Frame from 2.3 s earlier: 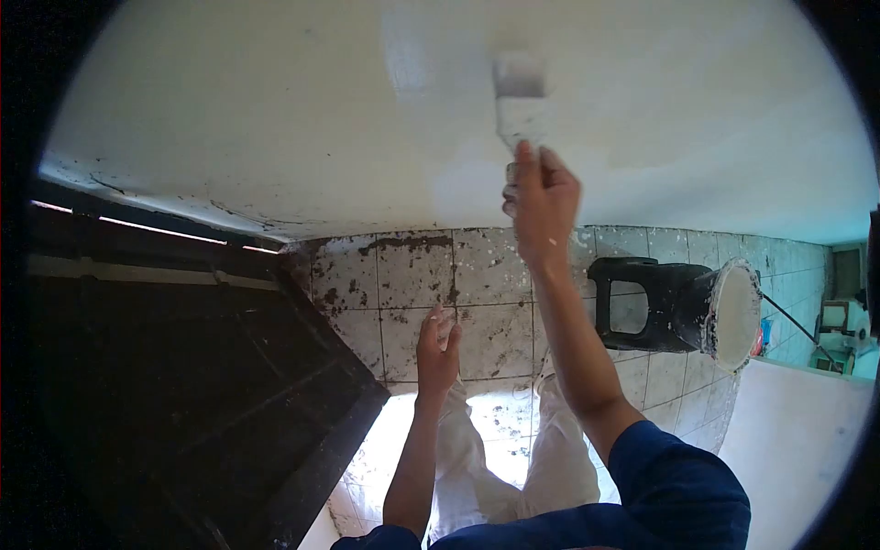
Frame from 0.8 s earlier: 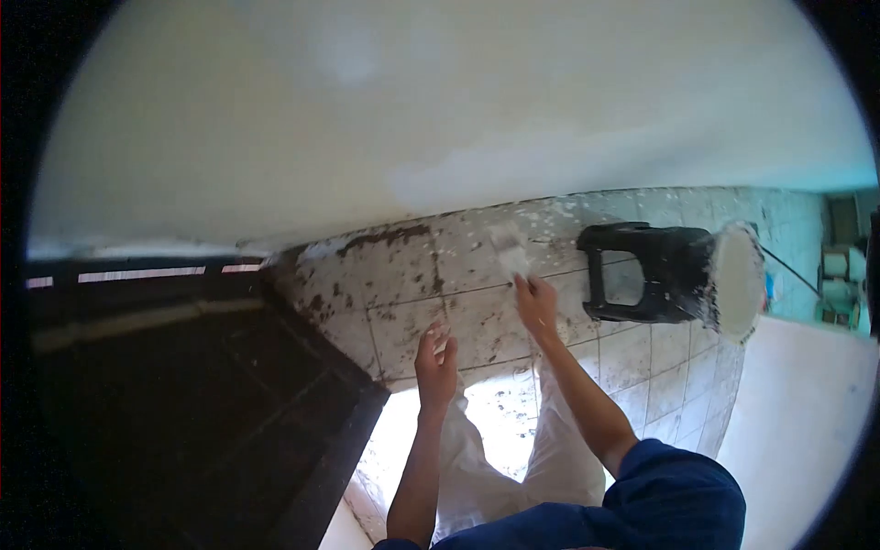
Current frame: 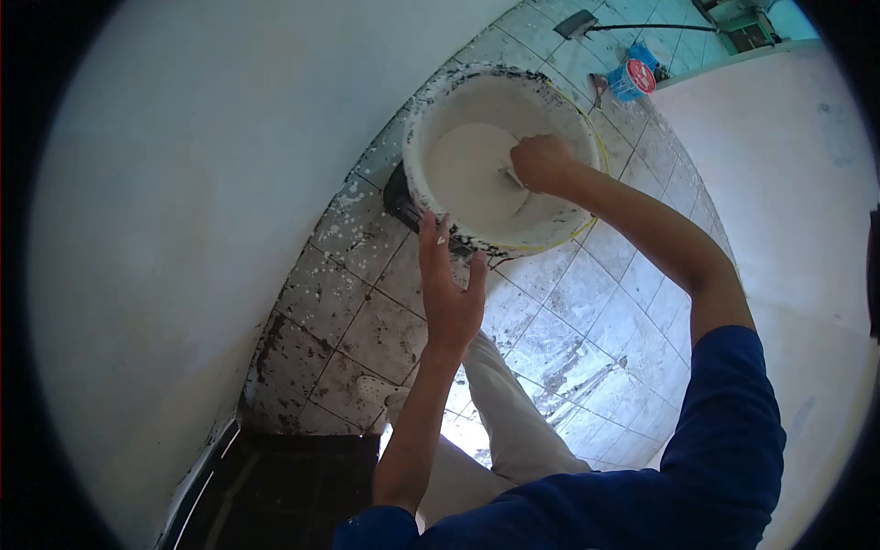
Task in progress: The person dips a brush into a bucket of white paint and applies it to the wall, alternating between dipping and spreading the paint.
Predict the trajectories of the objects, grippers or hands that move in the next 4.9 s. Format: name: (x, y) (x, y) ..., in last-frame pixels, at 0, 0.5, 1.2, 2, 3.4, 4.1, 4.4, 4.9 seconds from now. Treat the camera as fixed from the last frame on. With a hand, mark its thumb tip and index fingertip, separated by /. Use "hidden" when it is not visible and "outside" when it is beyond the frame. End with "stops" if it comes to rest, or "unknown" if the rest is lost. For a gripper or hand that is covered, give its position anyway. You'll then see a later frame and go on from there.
paint-covered flat paintbrush: (514, 175) (556, 163) (255, 218) (289, 236) (212, 282) (231, 275) (201, 299) (229, 288)
left hand: (481, 255)/(448, 221) (456, 260)/(419, 226) (304, 368)/(291, 361) (310, 364)/(297, 357) (313, 396)/(307, 389) (282, 403)/(271, 393) (285, 413)/(274, 403) (273, 416)/(263, 404)
right hand: (527, 173)/(532, 170) (574, 175)/(584, 186) (269, 233)/(281, 241) (291, 236)/(300, 244) (223, 293)/(234, 303) (241, 283)/(251, 289) (211, 310)/(223, 316) (237, 295)/(248, 298)

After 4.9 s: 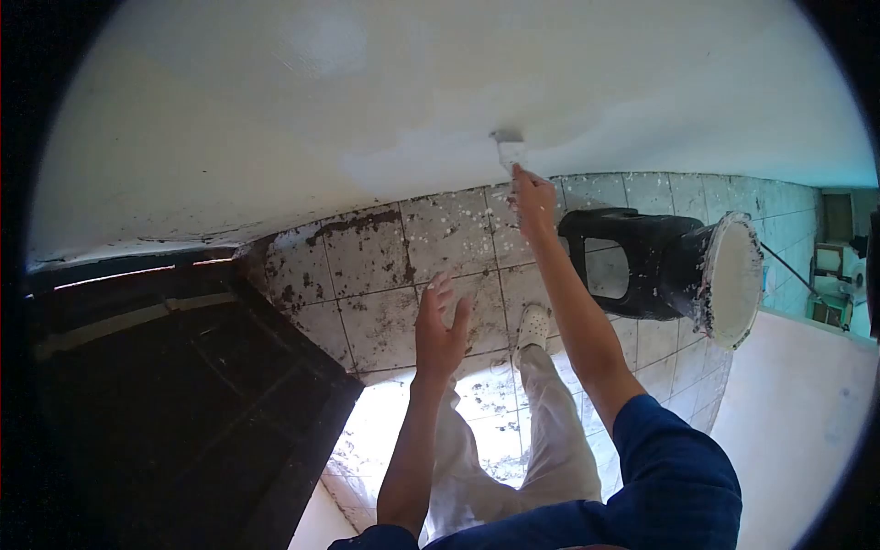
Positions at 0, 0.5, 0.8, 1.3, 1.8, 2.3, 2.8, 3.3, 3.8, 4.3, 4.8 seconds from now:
paint-covered flat paintbrush: (512, 154) (507, 205) (713, 286) (714, 283) (743, 287) (742, 280) (486, 136) (474, 128) (444, 161) (422, 172) (403, 182)
left hand: (470, 300)/(447, 276) (478, 310)/(457, 286) (619, 304)/(603, 277) (730, 305)/(725, 271) (727, 309)/(722, 271) (673, 312)/(663, 271) (451, 288)/(428, 256) (426, 307)/(405, 277) (397, 307)/(380, 282) (386, 304)/(371, 281) (381, 303)/(368, 281)
right hand: (518, 168)/(512, 179) (512, 218)/(513, 233) (716, 297)/(708, 310) (721, 289)/(720, 289) (750, 295)/(751, 304) (737, 293)/(728, 294) (492, 160)/(485, 182) (474, 152)/(468, 175) (448, 180)/(446, 201) (423, 189)/(427, 208) (407, 197)/(411, 216)

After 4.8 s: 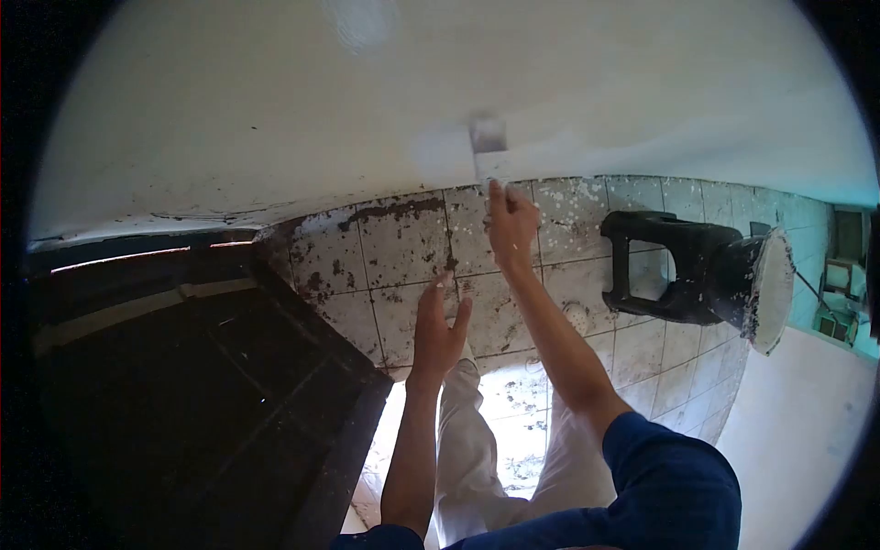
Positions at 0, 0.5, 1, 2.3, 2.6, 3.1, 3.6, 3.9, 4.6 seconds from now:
paint-covered flat paintbrush: (491, 166) (492, 168) (453, 187) (427, 159) (478, 198) (794, 314) (752, 295) (778, 300) (771, 352)
right hand: (496, 183)/(495, 205) (497, 179)/(494, 195) (456, 189)/(461, 203) (429, 179)/(435, 195) (485, 208)/(490, 218) (794, 328)/(790, 333) (758, 300)/(758, 301) (783, 310)/(784, 310) (776, 363)/(772, 363)

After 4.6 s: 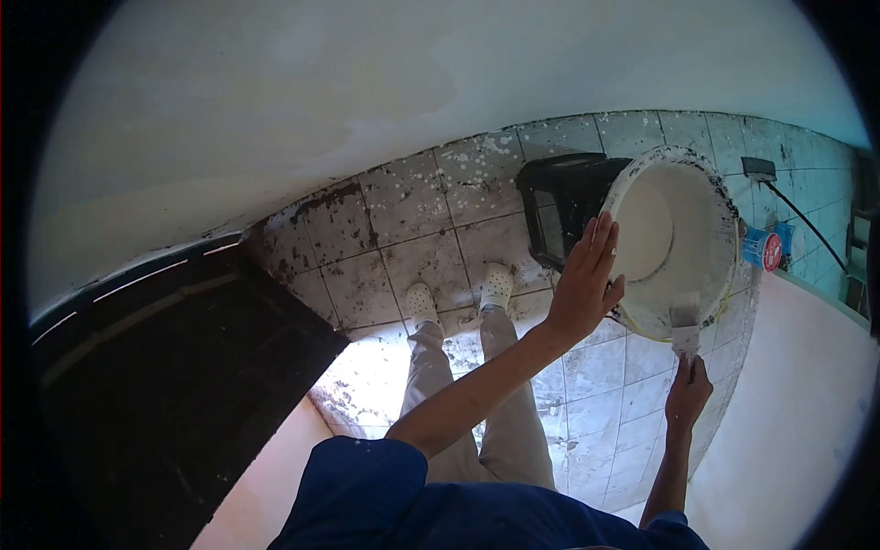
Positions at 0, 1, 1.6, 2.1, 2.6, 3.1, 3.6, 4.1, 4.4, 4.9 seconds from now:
paint-covered flat paintbrush: (685, 340) (440, 222) (457, 170) (456, 137) (448, 126) (438, 129) (421, 139) (411, 137) (431, 156) (428, 161)
right hand: (689, 359)/(689, 357) (442, 235)/(440, 248) (459, 180)/(457, 182) (459, 147)/(459, 157) (450, 142)/(452, 149) (436, 146)/(435, 151) (422, 151)/(422, 158) (414, 151)/(413, 159) (432, 156)/(433, 162) (426, 158)/(429, 163)

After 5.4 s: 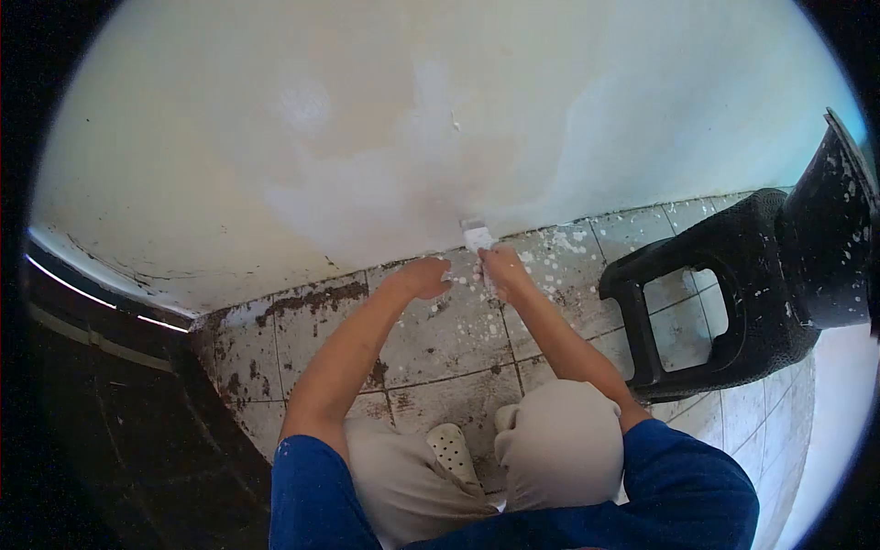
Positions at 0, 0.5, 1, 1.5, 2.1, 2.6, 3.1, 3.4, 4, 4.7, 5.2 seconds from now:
paint-covered flat paintbrush: (478, 239) (500, 246) (555, 211) (561, 168) (531, 201) (555, 199) (486, 236) (480, 15) (438, 91) (451, 233) (450, 262)
left hand: (449, 286)/(443, 270) (448, 289)/(442, 271) (450, 287)/(447, 269) (449, 291)/(444, 274) (454, 284)/(450, 266) (461, 287)/(460, 269) (451, 289)/(447, 274) (433, 291)/(429, 276) (443, 294)/(441, 280) (442, 294)/(439, 280) (437, 308)/(435, 297)
right hand: (476, 234)/(471, 242) (503, 248)/(498, 256) (560, 210)/(555, 224) (554, 192)/(550, 209) (539, 207)/(536, 222) (562, 200)/(560, 217) (488, 231)/(484, 244) (471, 74)/(461, 103) (440, 135)/(431, 149) (457, 231)/(453, 240) (446, 255)/(445, 262)

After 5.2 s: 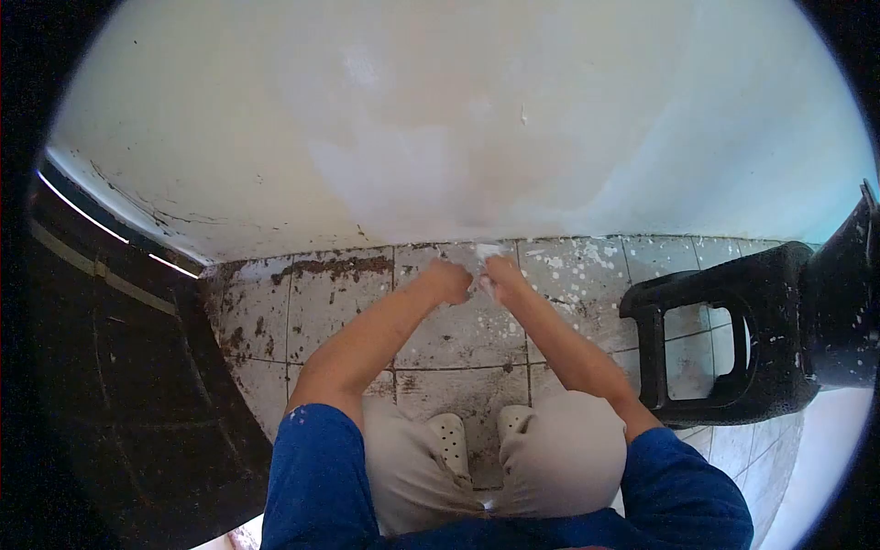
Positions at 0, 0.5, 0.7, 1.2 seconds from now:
paint-covered flat paintbrush: (485, 253) (505, 183) (602, 241) hidden
left hand: (463, 296)/(462, 285) (516, 312)/(515, 302) (568, 309)/(561, 300) (805, 366)/(782, 355)
right hand: (483, 246)/(480, 253) (525, 201)/(527, 217) (623, 268)/(620, 285) unknown

